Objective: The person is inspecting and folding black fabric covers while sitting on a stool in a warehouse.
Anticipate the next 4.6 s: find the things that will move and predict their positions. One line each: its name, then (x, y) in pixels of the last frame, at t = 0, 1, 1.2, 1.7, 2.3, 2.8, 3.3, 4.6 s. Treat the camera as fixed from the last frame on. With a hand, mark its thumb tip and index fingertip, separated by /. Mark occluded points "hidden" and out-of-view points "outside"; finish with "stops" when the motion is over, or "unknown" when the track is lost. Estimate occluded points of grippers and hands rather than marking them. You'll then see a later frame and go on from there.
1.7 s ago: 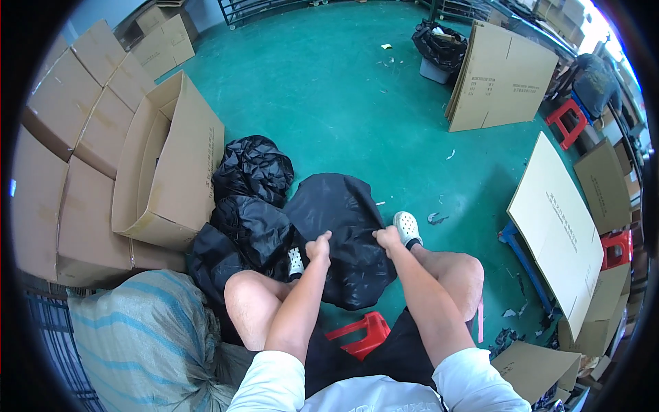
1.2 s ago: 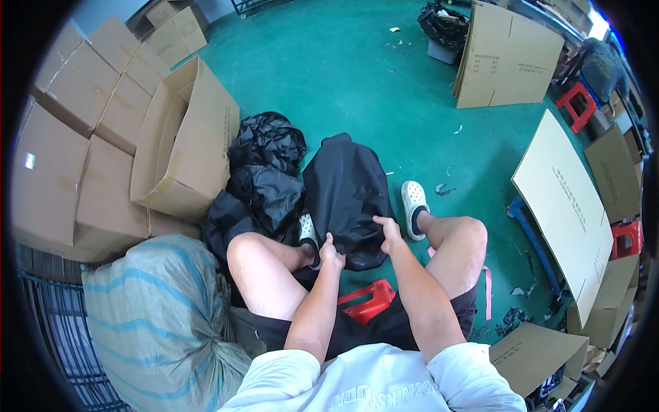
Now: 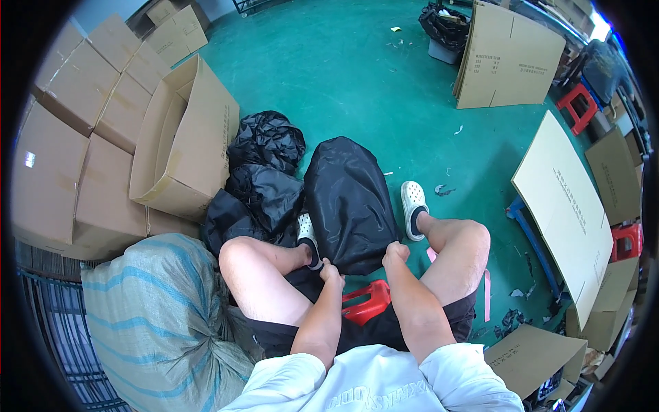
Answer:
black fabric cover: (348, 204) (353, 214) (352, 213) (352, 205) (343, 208) (342, 214) (349, 205) (359, 216)
left hand: (323, 257)/(331, 260) (326, 259)/(338, 253) (324, 262)/(334, 258) (315, 199)/(299, 195) (352, 163)/(338, 142) (354, 170)/(339, 151) (369, 256)/(357, 234) (236, 244)/(228, 245)
right hand: (396, 243)/(395, 246) (407, 249)/(398, 256) (406, 250)/(398, 257) (382, 181)/(384, 184) (370, 195)/(375, 184) (368, 199)/(372, 188) (375, 195)/(377, 183) (381, 198)/(380, 185)

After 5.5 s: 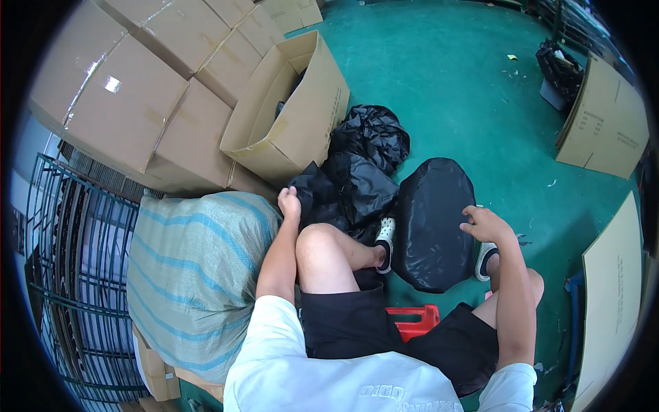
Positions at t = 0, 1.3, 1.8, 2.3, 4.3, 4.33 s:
black fabric cover: (311, 192) (420, 168) (424, 171) (401, 164) (446, 240) (444, 238)
left hand: (293, 187)/(293, 197) (393, 92)/(413, 97) (370, 73)/(376, 82) (290, 72)/(306, 70) (408, 191)/(462, 132) (409, 195)/(462, 137)
right hand: (464, 227)/(467, 213) (431, 237)/(450, 188) (455, 234)/(449, 218) (459, 214)/(449, 207) (459, 203)/(469, 203) (460, 208)/(467, 208)

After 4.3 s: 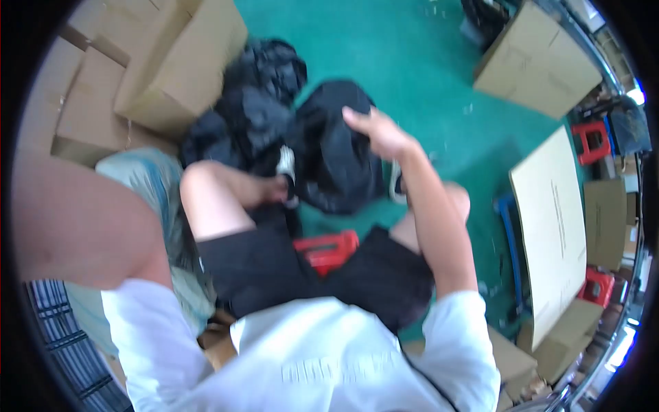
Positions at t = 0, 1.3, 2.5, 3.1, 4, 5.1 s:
black fabric cover: (344, 160) (338, 160) (363, 124) (361, 133) (355, 197) (348, 243)
left hand: (184, 36)/outside outside (297, 59)/(311, 69) (280, 71)/(304, 77) (308, 196)/(325, 197) (300, 234)/(291, 241)
right hand: (353, 122)/(366, 126) (348, 133)/(342, 133) (443, 144)/(413, 105) (446, 110)/(431, 94) (397, 178)/(391, 178) (413, 198)/(410, 202)

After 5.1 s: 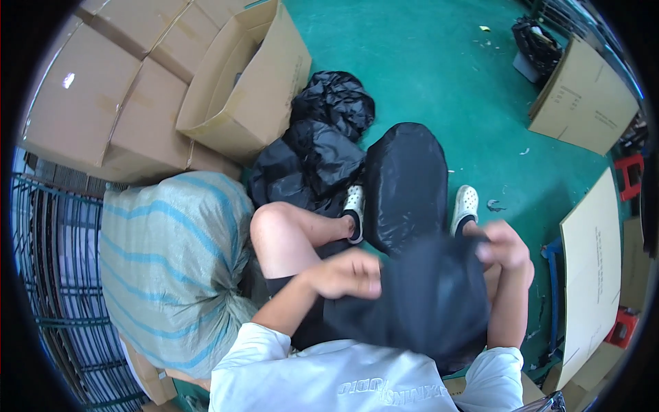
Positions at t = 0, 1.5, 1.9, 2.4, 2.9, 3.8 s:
black fabric cover: (424, 297) (406, 182) (408, 186) (408, 190) (410, 194) (405, 193)
left hand: (383, 288)/(372, 292) (372, 141)/(375, 146) (365, 158)/(369, 166) (362, 208)/(363, 212) (367, 233)/(368, 237) (367, 255)/(379, 253)
right hand: (484, 256)/(480, 257) (435, 135)/(437, 140) (442, 145)/(440, 153) (445, 217)/(443, 221) (446, 233)/(444, 235) (440, 247)/(436, 248)

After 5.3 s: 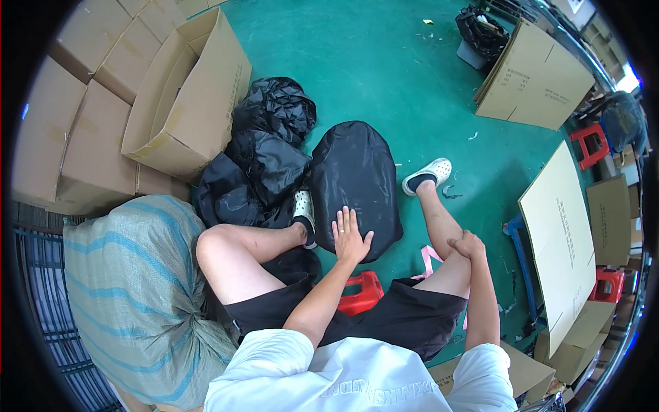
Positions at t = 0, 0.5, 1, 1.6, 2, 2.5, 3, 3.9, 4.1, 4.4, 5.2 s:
left hand: (370, 232)/(351, 210) (374, 237)/(353, 208) (387, 252)/(368, 209) (371, 259)/(367, 222) (348, 234)/(361, 215) (281, 229)/(275, 218) (270, 211)/(263, 209) (252, 204)/(227, 196) (245, 204)/(225, 197) (237, 201)/(231, 201) (240, 200)/(236, 198)
right hand: (450, 240)/(466, 234) (448, 234)/(465, 229) (453, 230)/(464, 230) (469, 228)/(473, 229) (463, 244)/(467, 243) (498, 232)/(498, 225) (422, 164)/(431, 153) (412, 163)/(425, 152) (406, 165)/(417, 154) stops

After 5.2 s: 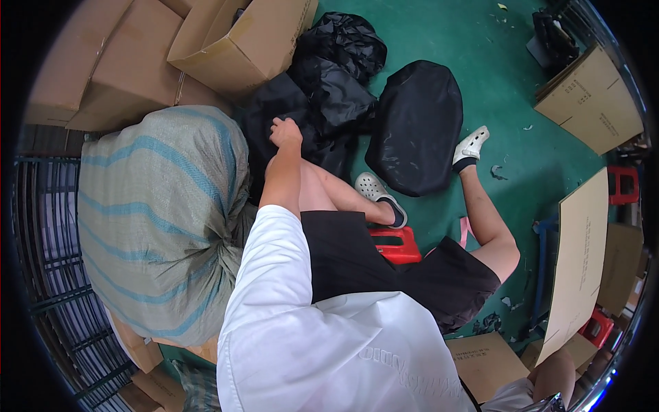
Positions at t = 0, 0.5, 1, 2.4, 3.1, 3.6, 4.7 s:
black fabric cover: (280, 111) (277, 112) (270, 112) (448, 262) (494, 193) (500, 210) (513, 214)
left hand: (292, 126)/(286, 124) (275, 121)/(274, 123) (301, 104)/(293, 113) (426, 320)/(429, 314) (364, 190)/(354, 195) (403, 253)/(395, 249) (376, 171)/(396, 155)
right hand: (465, 136)/(481, 127) (457, 135)/(476, 126) (572, 257)/(573, 251) (454, 197)/(427, 199) (530, 207)/(518, 182) (537, 208)/(522, 187) (516, 276)/(512, 227)

